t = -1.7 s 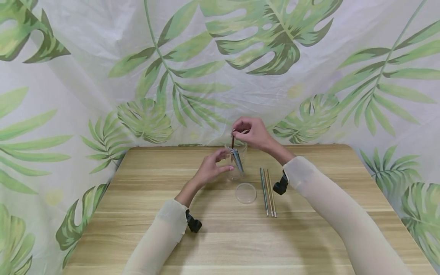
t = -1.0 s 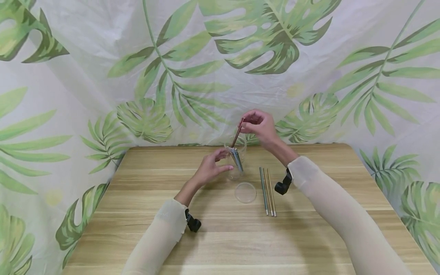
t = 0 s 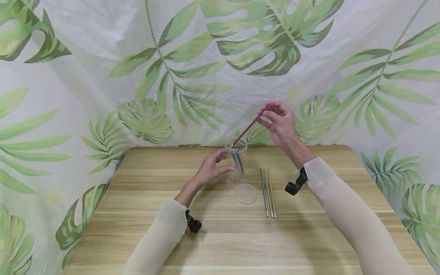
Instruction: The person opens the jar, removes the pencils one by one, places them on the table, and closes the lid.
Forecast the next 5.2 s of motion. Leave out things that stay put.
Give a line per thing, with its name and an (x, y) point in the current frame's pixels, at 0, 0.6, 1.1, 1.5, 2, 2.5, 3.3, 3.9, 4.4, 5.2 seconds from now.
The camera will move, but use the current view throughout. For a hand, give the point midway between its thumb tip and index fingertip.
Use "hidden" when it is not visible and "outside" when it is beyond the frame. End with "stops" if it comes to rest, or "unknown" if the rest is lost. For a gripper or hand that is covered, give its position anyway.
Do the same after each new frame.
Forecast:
red pencil: (250, 126) (263, 124) (275, 138) (279, 153) (281, 173) (280, 186) (279, 192) (277, 193) stops
right hand: (256, 109) (272, 105) (277, 115) (276, 130) (273, 149) (269, 162) (268, 169) (265, 173) stops

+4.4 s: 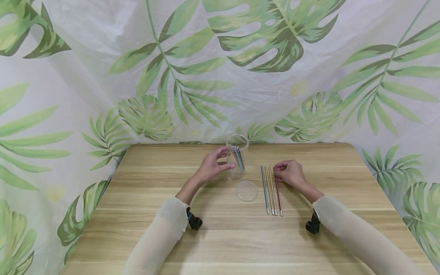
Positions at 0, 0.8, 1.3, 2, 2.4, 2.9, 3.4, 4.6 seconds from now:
right hand: (266, 171) (265, 170) (262, 159) (249, 143) (239, 138) (228, 139) (225, 143) (222, 144)

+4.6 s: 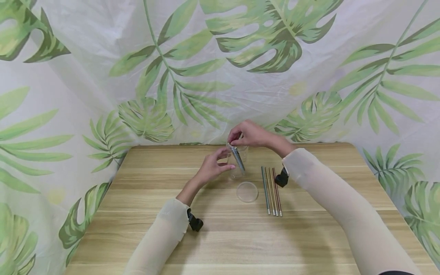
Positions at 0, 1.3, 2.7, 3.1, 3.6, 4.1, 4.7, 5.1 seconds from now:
black pencil: hidden hidden (239, 137) (243, 132) (247, 128) (258, 122) (272, 128) (277, 142)
right hand: (222, 145) (222, 141) (233, 126) (239, 121) (249, 112) (263, 104) (276, 105) (276, 118)

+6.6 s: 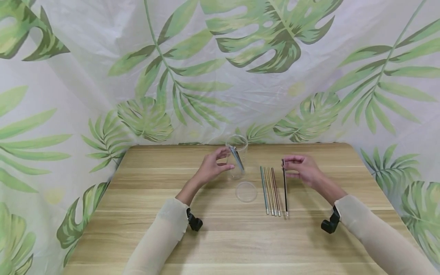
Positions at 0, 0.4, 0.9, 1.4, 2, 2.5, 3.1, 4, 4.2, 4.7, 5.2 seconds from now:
right hand: (273, 162) (273, 165) (272, 167) (269, 169) (268, 171) (268, 171) (268, 170) (255, 150) (250, 147) (238, 141) (230, 139)

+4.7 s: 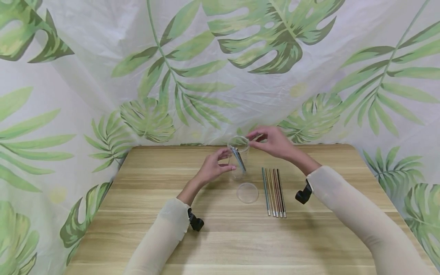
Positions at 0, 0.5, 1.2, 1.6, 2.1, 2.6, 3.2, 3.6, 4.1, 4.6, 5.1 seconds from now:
yellow pencil: hidden hidden hidden hidden hidden hidden hidden (233, 144) (238, 140) (241, 136) (247, 131)
right hand: (240, 142) (232, 140) (225, 144) (224, 145) (223, 146) (222, 146) (222, 142) (224, 138) (229, 128) (236, 121) (247, 114)

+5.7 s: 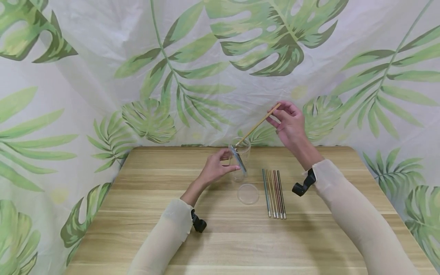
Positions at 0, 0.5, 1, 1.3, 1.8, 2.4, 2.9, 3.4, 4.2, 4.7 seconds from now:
yellow pencil: (257, 125) (273, 125) (285, 142) (287, 155) (292, 172) (292, 184) (289, 192) (287, 193) stops
right hand: (266, 108) (281, 106) (286, 118) (282, 130) (282, 146) (281, 160) (278, 168) (276, 171) stops

